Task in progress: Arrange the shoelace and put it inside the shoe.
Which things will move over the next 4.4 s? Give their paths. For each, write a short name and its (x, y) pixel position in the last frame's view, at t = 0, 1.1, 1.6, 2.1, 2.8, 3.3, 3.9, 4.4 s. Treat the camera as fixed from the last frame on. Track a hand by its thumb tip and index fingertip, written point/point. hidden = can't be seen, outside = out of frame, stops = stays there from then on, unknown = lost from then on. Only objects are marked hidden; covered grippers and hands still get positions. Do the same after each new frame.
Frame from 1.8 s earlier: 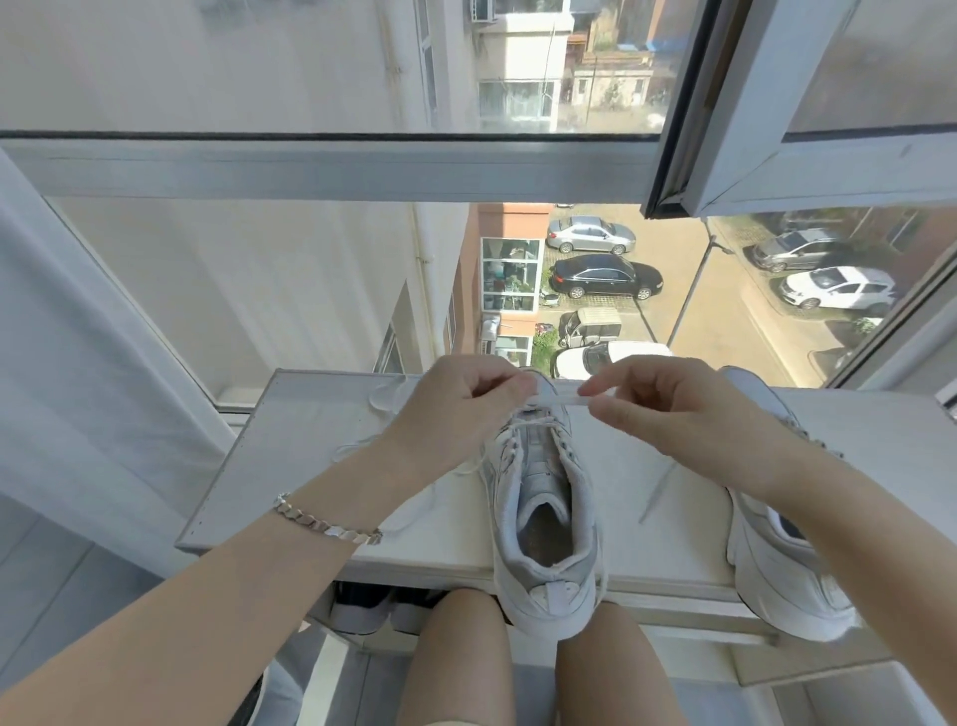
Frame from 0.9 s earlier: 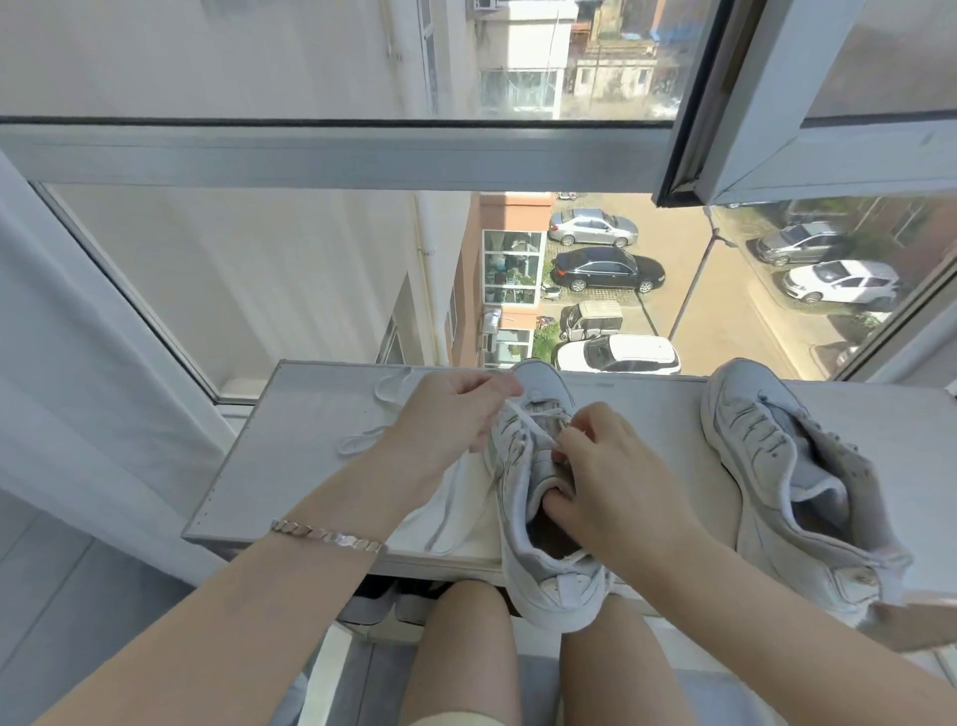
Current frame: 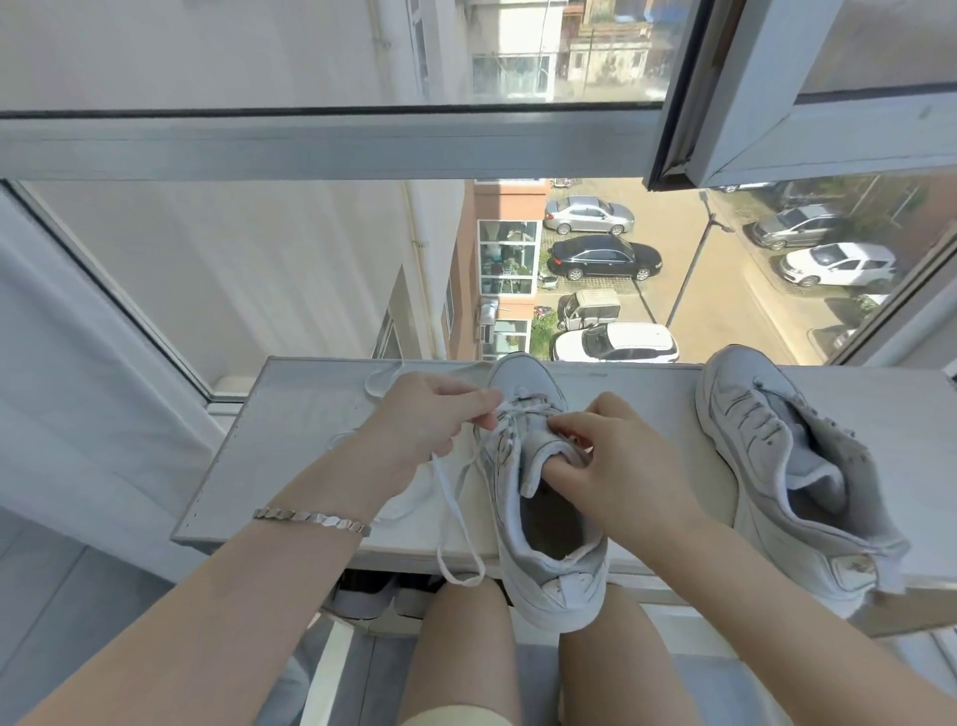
white shoelace: (490, 424) (521, 420) (524, 417) (528, 426) (538, 412) (559, 412) (559, 415) (590, 404)
left hand: (505, 393)/(502, 414) (526, 417)/(534, 412) (523, 414)/(529, 406) (546, 424)/(551, 416) (552, 435)/(523, 382) (555, 446)/(543, 412) (550, 453)/(545, 420) (551, 458)/(555, 424)
right hand: (545, 438)/(546, 421) (555, 421)/(525, 417) (541, 422)/(537, 433) (540, 430)/(544, 433) (544, 416)/(533, 410) (577, 368)/(573, 393) (592, 385)/(583, 379) (590, 370)/(600, 410)

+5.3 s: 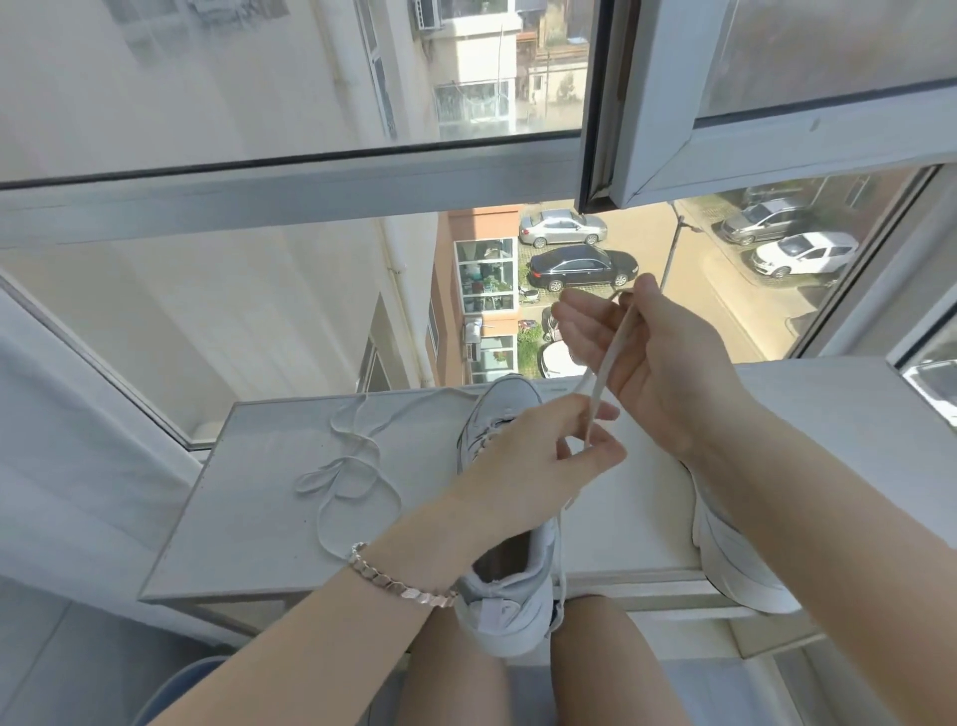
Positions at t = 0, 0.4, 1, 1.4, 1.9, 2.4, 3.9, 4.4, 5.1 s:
white shoelace: (595, 397) (544, 429) (551, 433) (537, 439) (529, 442) (526, 440) (525, 438) (525, 442) (518, 450)
left hand: (615, 433)/(624, 424) (531, 360)/(558, 378) (571, 498)/(533, 438) (564, 503)/(531, 455) (565, 506)/(534, 460) (564, 503)/(537, 461) (558, 501)/(532, 456) stops
right hand: (631, 270)/(583, 285) (529, 442)/(525, 455) (564, 415)/(551, 413) (533, 427)/(547, 428) (521, 426)/(537, 431) (512, 425)/(535, 431) (537, 429)/(520, 428) (538, 439)/(522, 438) (527, 461)/(500, 456)

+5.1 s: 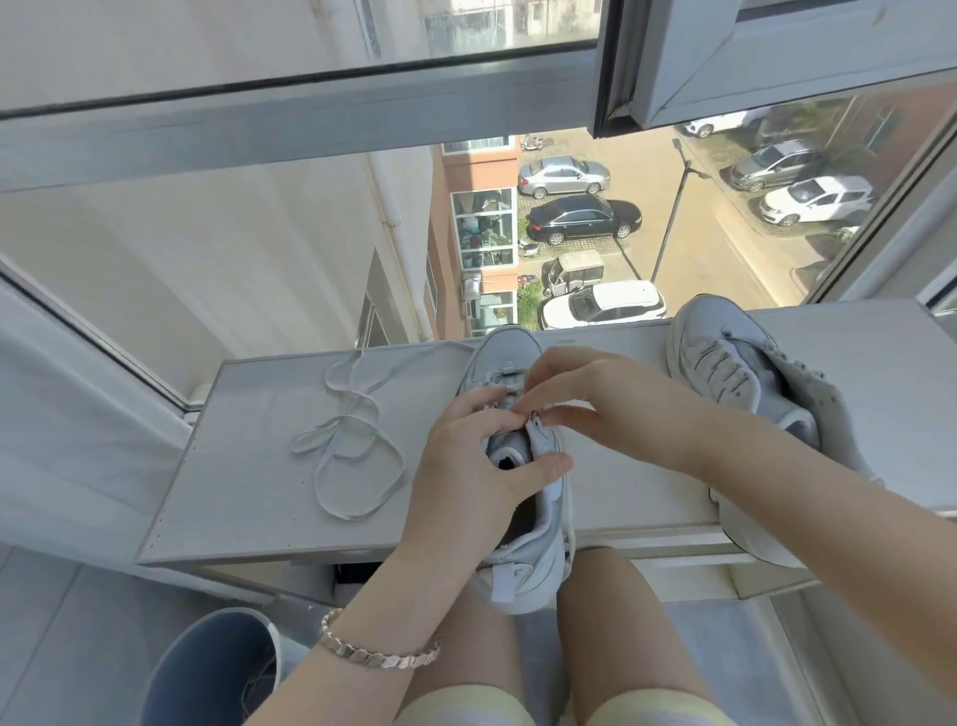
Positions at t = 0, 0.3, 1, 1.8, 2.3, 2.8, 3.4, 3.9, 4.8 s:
white sneaker: (517, 472) (516, 472) (514, 462) (513, 463) (513, 463) (509, 465) (514, 464) (512, 465) (490, 470)
white shoelace: (526, 404) (522, 404) (581, 409) (597, 431) (533, 400) (529, 403) (542, 408) (554, 364) (469, 382)
left hand: (569, 457)/(545, 415) (567, 460)/(542, 430) (561, 440)/(542, 445) (563, 440)/(540, 447) (558, 440)/(533, 451) (561, 447)/(542, 442) (559, 449)/(538, 421) (557, 438)/(524, 378) (437, 276)/(467, 279)
right hand: (536, 415)/(507, 411) (528, 411)/(521, 420) (635, 383)/(645, 407) (619, 435)/(704, 450) (529, 393)/(547, 422) (522, 386)/(535, 406) (530, 396)/(545, 426) (568, 289)/(553, 344) (451, 443)/(471, 485)

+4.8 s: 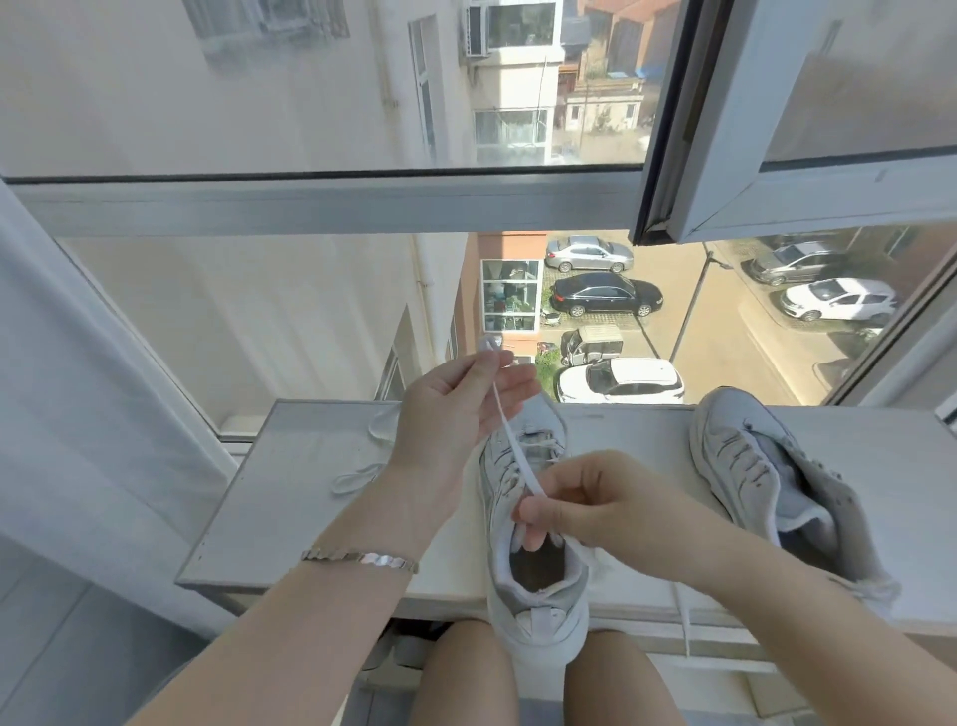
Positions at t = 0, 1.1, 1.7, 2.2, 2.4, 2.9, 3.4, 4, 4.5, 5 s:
white shoelace: (517, 446) (542, 433) (534, 439) (525, 439) (528, 447) stops
left hand: (497, 351)/(521, 356) (528, 500)/(535, 496) (529, 494)/(534, 481) (531, 495)/(541, 480) (536, 490)/(539, 473) (529, 460)/(535, 444) (533, 454)/(529, 470) (537, 456)/(534, 459) (524, 465)/(520, 470) (532, 463)/(534, 470)
right hand: (501, 499)/(513, 540) (552, 432)/(557, 428) (540, 445)/(548, 449) (549, 447)/(526, 439) (542, 471)/(537, 444) (550, 481)/(553, 472) (557, 486)/(560, 487) (547, 489)/(554, 490) (547, 497)/(557, 499) (553, 485)/(565, 498)

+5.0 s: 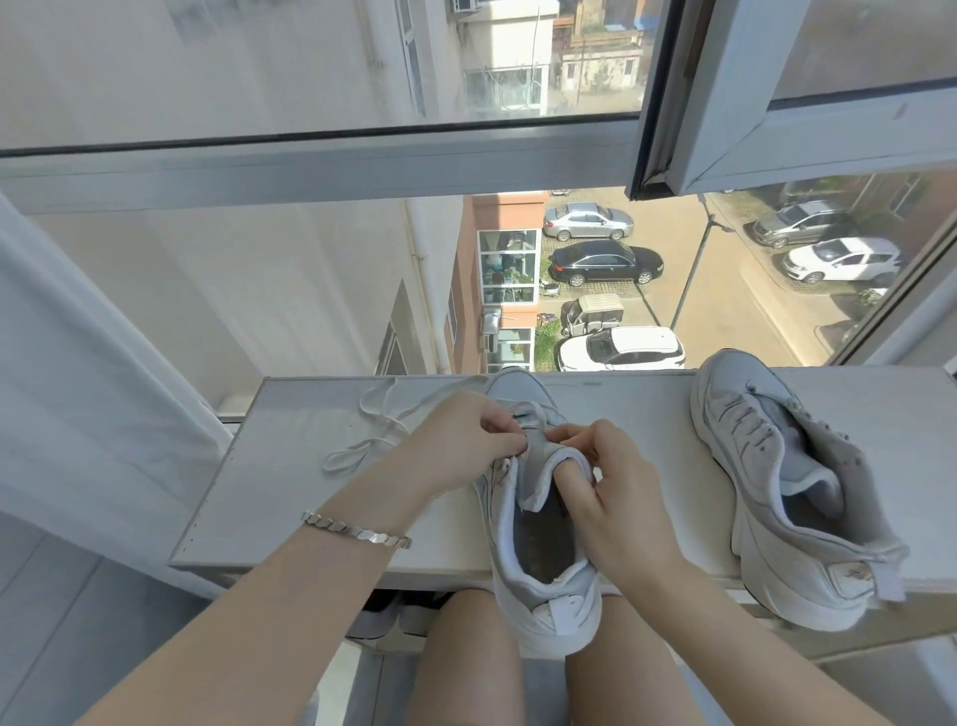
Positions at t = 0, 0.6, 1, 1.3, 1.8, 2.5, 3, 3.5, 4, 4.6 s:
white shoelace: (523, 421) (476, 437) (524, 427) (522, 428) (447, 411) (454, 432) (498, 433) (464, 447) (477, 441) (487, 435)
left hand: (527, 433)/(529, 440) (386, 415)/(386, 404) (531, 430)/(522, 436) (514, 433)/(482, 444) (350, 347)/(375, 381) (420, 357)/(430, 348) (492, 425)/(509, 449) (444, 421)/(452, 421) (496, 449)/(498, 439) (502, 443)/(509, 441)
right hand: (549, 455)/(561, 468) (535, 461)/(544, 461) (539, 471)/(550, 465) (537, 471)/(550, 468) (536, 470)/(550, 472) (445, 452)/(440, 478) (484, 382)/(468, 408) (482, 422)/(479, 417) (500, 482)/(499, 454) (518, 460)/(501, 462)

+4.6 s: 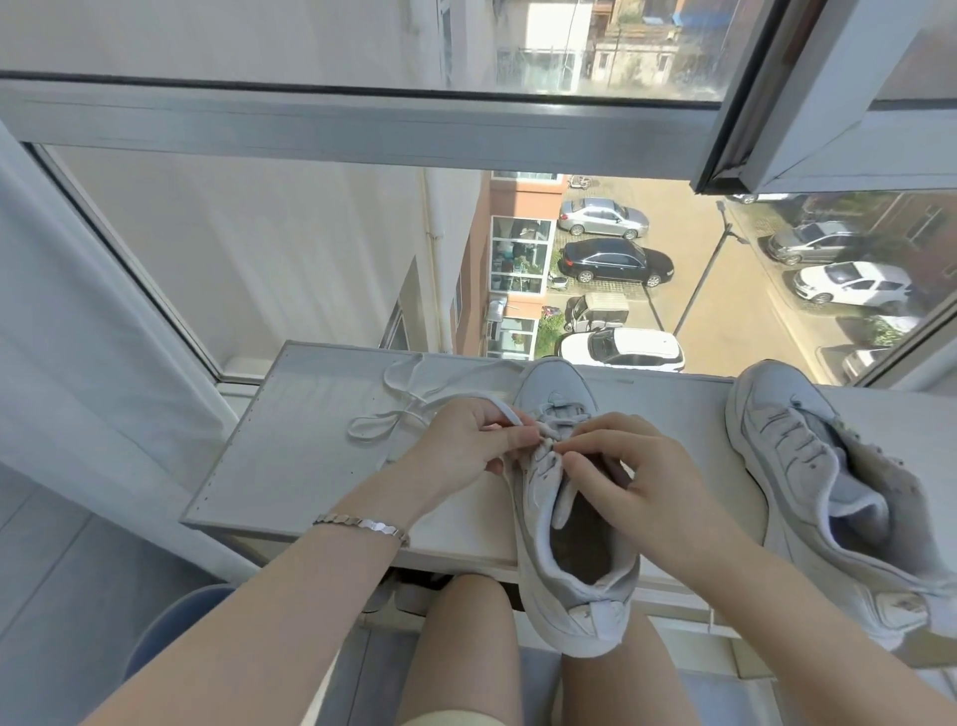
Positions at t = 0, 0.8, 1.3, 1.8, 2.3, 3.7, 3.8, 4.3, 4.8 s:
white shoelace: (523, 424) (530, 417) (526, 415) (530, 421) (543, 417) (539, 417) (537, 418) (530, 422) (528, 422)
left hand: (538, 433)/(547, 432) (535, 430)/(545, 424) (530, 433)/(550, 431) (534, 434)/(553, 423) (540, 424)/(548, 415) (535, 438)/(536, 435) (541, 437)/(542, 433) (524, 447)/(535, 432) (529, 443)/(532, 440)
right hand: (559, 453)/(541, 453) (562, 445)/(540, 442) (550, 432)/(537, 433) (547, 431)/(546, 431) (548, 436)/(545, 435) (578, 487)/(585, 456) stops

